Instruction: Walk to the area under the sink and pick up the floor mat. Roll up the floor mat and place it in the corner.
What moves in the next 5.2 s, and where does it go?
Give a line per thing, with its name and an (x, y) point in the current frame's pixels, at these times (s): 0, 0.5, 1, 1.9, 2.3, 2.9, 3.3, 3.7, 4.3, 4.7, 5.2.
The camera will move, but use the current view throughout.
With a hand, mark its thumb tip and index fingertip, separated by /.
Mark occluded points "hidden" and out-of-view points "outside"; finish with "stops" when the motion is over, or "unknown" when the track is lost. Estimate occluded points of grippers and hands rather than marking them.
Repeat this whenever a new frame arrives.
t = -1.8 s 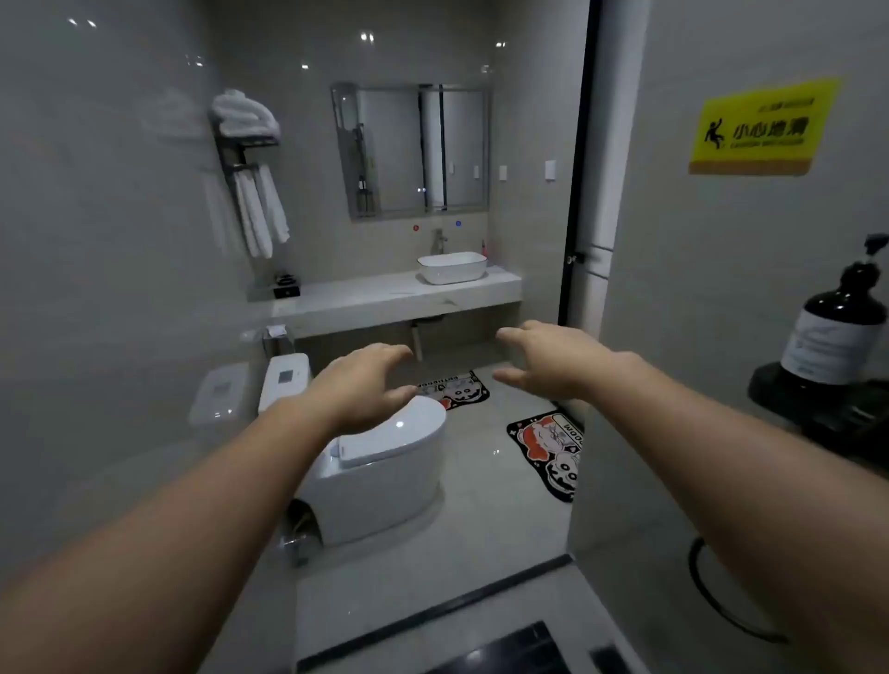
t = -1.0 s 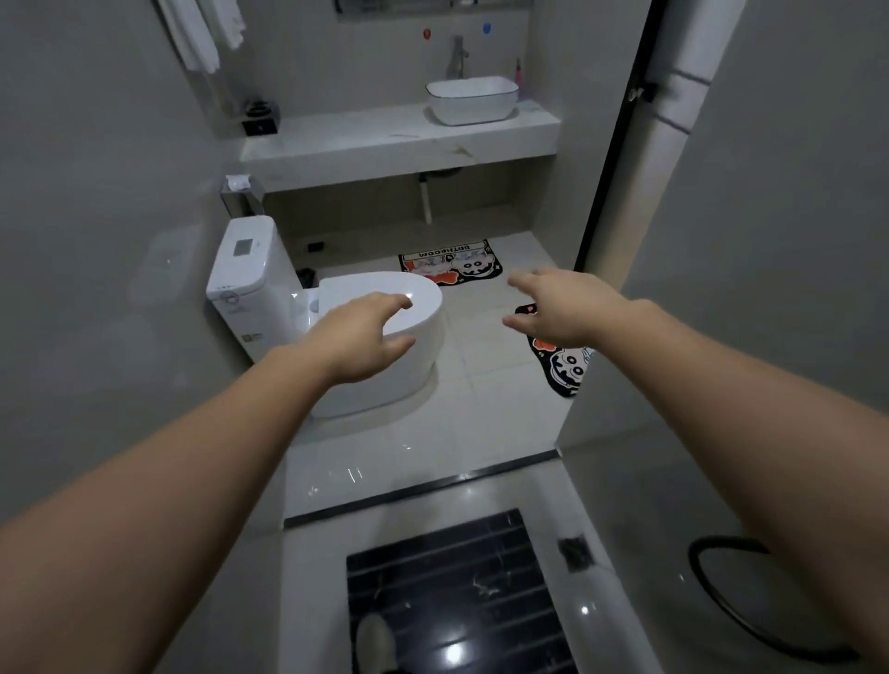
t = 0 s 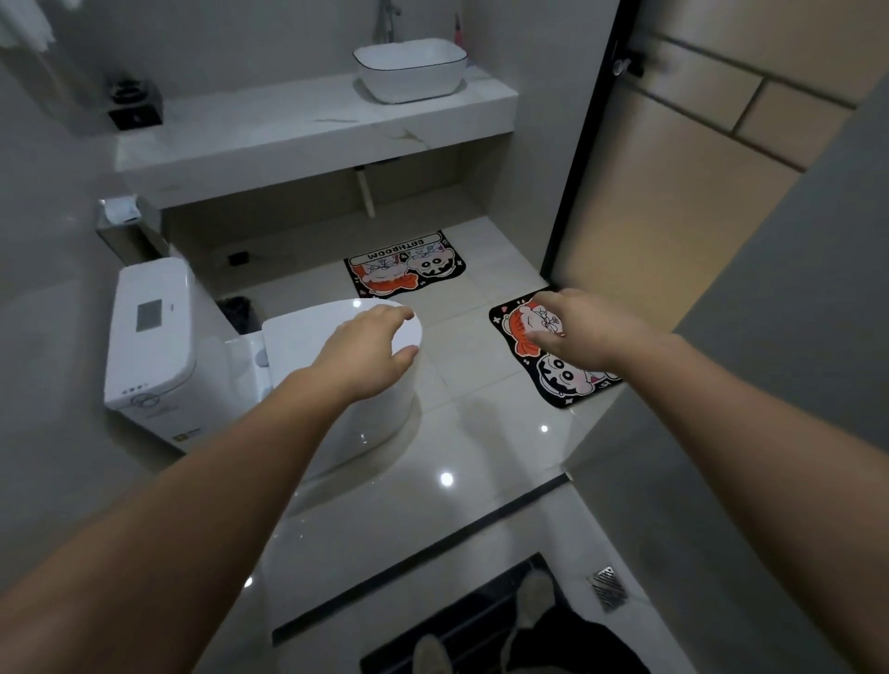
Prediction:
left hand: (417, 341)/(411, 306) (459, 272)/(449, 248) (476, 226)/(466, 207) (427, 169)/(423, 158) (441, 143)/(434, 134) (422, 128)/(414, 122) (389, 120)/(385, 117) (392, 130)/(391, 130) (378, 190)/(377, 190) (379, 234)/(380, 230) (403, 243)/(406, 234)
right hand: (526, 328)/(535, 295) (530, 255)/(533, 232) (530, 213)/(532, 199) (476, 149)/(482, 143) (482, 130)/(484, 127) (463, 115)/(462, 113) (429, 108)/(434, 112) (429, 127)/(434, 132) (408, 183)/(411, 186) (402, 230)/(403, 230) (432, 249)/(434, 241)

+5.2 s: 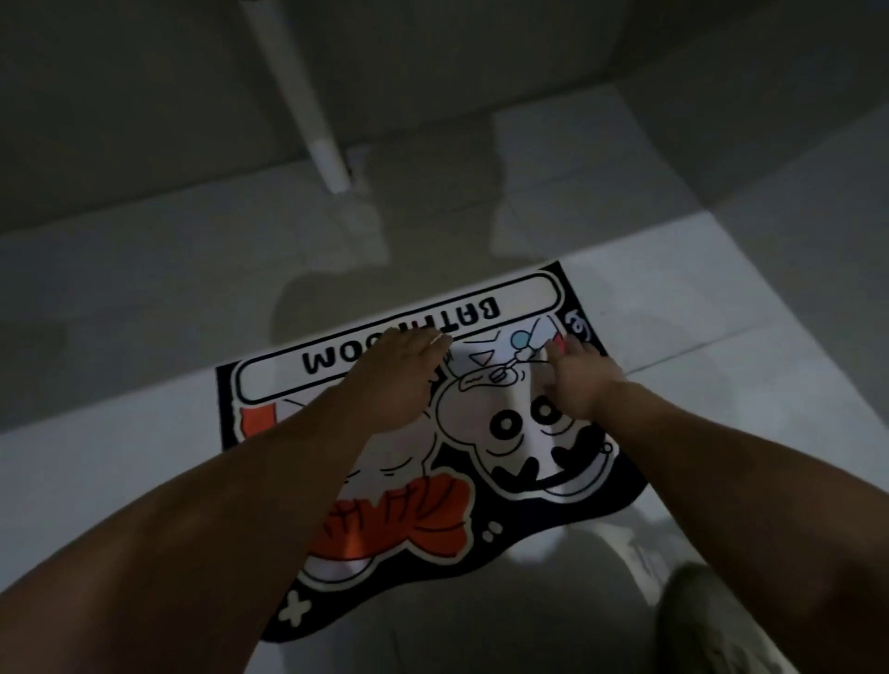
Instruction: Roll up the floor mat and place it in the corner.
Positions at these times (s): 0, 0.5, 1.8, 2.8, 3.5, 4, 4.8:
cartoon bathroom floor mat: (433, 442) (436, 437) (475, 377) (464, 372) (455, 376) stops
left hand: (428, 376)/(443, 327) (430, 370)/(448, 327) (404, 276)/(424, 258) (362, 268)/(394, 228) (390, 234)/(381, 227) (351, 249)/(367, 232) (408, 256)/(406, 220)
right hand: (543, 388)/(549, 343) (558, 378)/(572, 381) (515, 230)/(460, 203) (532, 225)/(444, 176) (556, 244)/(450, 195) (530, 234)/(528, 211) (512, 249)/(515, 213)

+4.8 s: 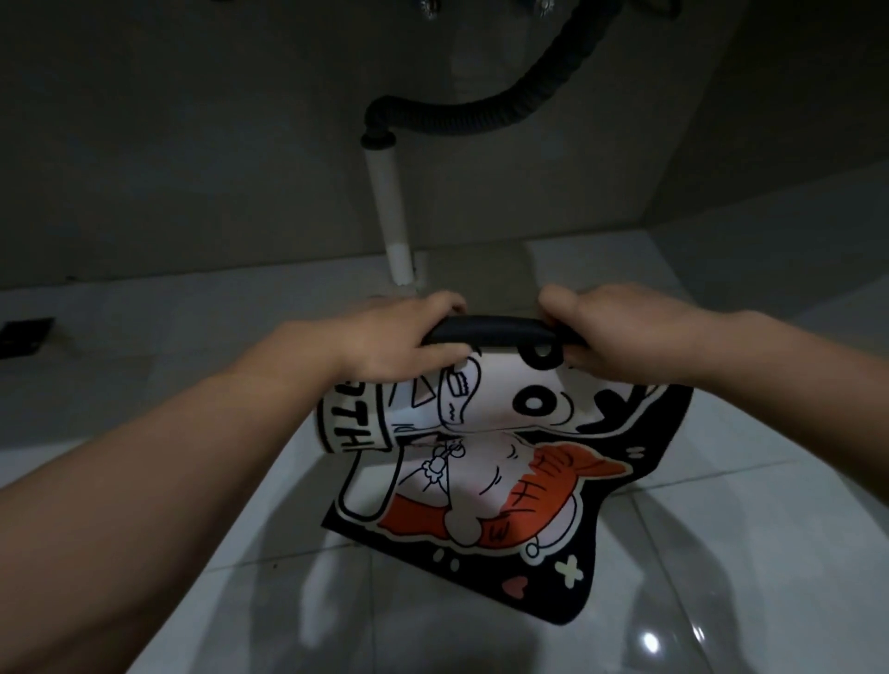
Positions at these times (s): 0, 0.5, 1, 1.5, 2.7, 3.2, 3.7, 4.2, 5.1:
cartoon bathroom floor mat: (489, 438) (491, 438) (489, 433) (478, 432) (464, 407) (455, 395) (483, 397) (471, 377) (472, 375)
left hand: (465, 340)/(467, 314) (438, 337)/(451, 316) (460, 366)/(454, 351) (440, 399)/(443, 355) (451, 369)/(462, 341) (421, 348)/(435, 334) (440, 398)/(449, 363) (432, 357)/(450, 331) (462, 401)/(467, 339)
right hand: (547, 347)/(552, 320) (549, 350)/(542, 324) (516, 369)/(495, 309) (502, 349)/(494, 335) (507, 369)/(495, 355) (473, 380)/(470, 333) (513, 352)/(493, 339) (502, 379)/(489, 355) (497, 371)/(481, 336)

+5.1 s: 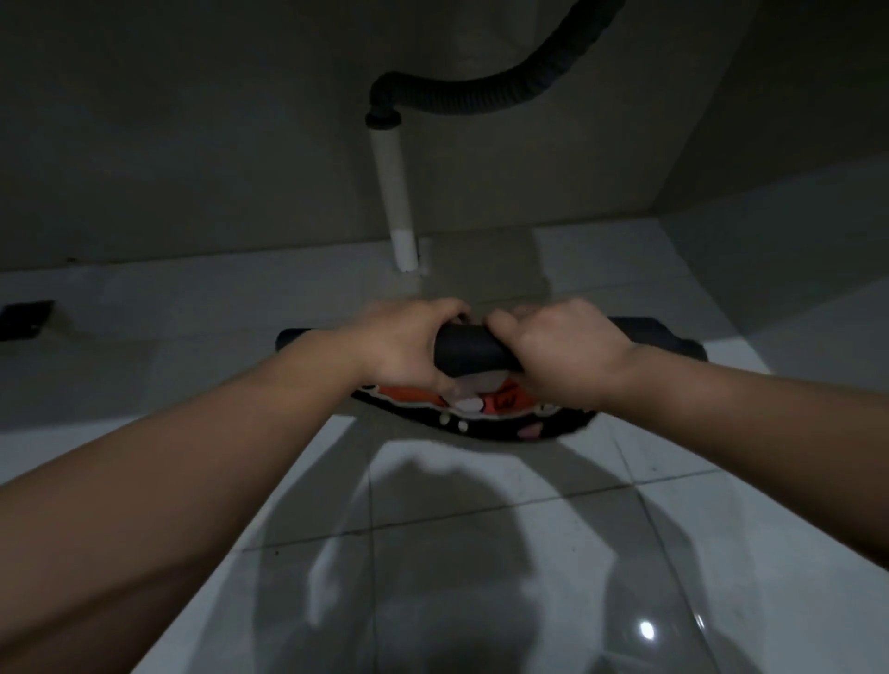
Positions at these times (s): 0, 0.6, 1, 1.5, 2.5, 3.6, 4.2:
cartoon bathroom floor mat: (479, 364) (488, 358) (484, 352) (479, 349) (516, 356) (526, 425) (547, 421)
left hand: (469, 390)/(474, 327) (460, 372)/(466, 327) (452, 350)/(456, 321) (456, 367)/(457, 332) (504, 391)/(492, 341) (563, 433)/(534, 384) (595, 396)/(552, 345)
right hand: (505, 360)/(489, 323) (510, 351)/(504, 320) (505, 390)/(500, 347) (510, 375)/(494, 316) (562, 355)/(538, 333) (486, 276)/(484, 290) (510, 274)/(506, 277)

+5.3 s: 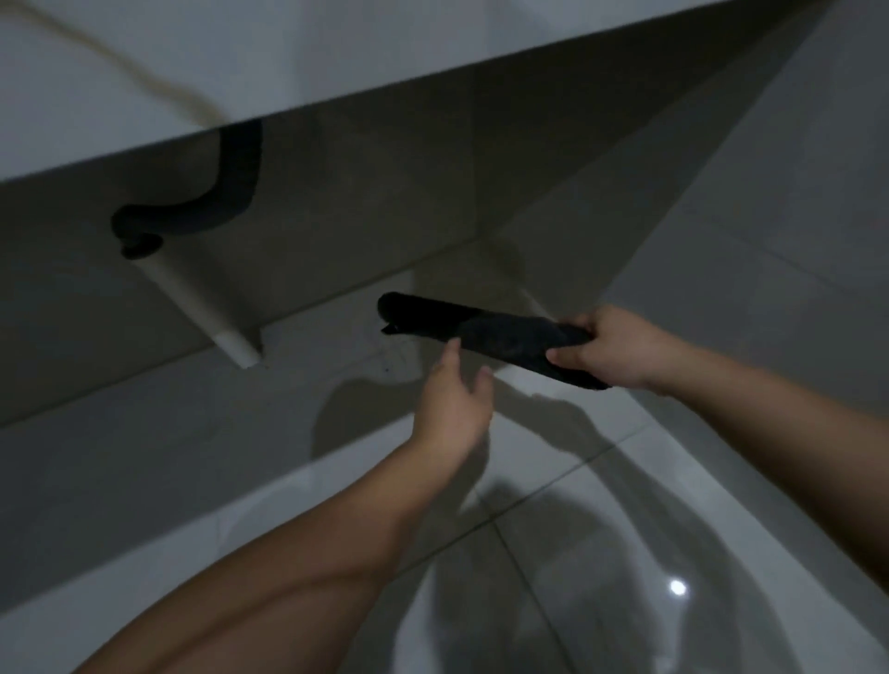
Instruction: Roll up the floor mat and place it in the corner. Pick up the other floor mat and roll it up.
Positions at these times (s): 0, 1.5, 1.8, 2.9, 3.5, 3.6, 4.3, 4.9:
cartoon bathroom floor mat: (493, 336) hidden (551, 326) (551, 326) hidden hidden hidden hidden
left hand: (486, 366)/(454, 334) (577, 358)/(577, 359) (577, 377)/(579, 371) outside unknown

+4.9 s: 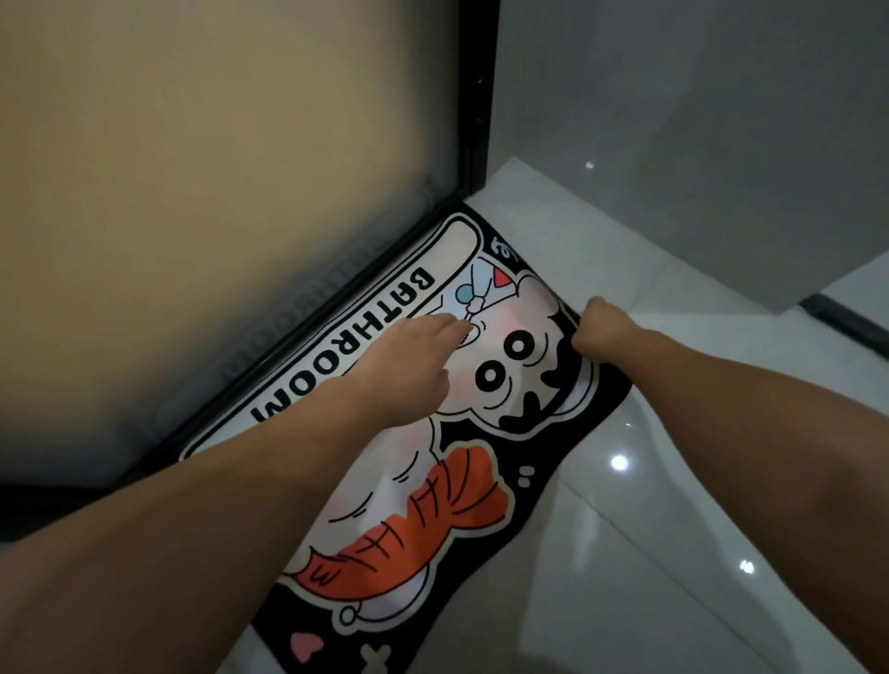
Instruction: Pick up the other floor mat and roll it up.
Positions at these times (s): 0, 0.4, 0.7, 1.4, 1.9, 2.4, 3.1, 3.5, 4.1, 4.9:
cartoon bathroom floor mat: (431, 434) (454, 448) (507, 448) (527, 469) (529, 460) (526, 470) (516, 474) (519, 484) (514, 469) (511, 466)
left hand: (446, 361)/(471, 309) (505, 341)/(506, 245) (500, 301)/(513, 263) (460, 316)/(453, 280) (427, 302)/(460, 287) (425, 318)/(468, 273) (434, 320)/(441, 288) (461, 316)/(465, 281) (423, 305)/(448, 279) (478, 325)/(467, 288)
right hand: (581, 337)/(587, 327) (621, 316)/(594, 290) (660, 281)/(648, 220) (675, 257)/(612, 230) (607, 325)/(589, 248) (685, 294)/(589, 237) (637, 315)/(625, 282) (619, 326)/(652, 295) (637, 316)/(647, 295) (606, 308)/(585, 263)

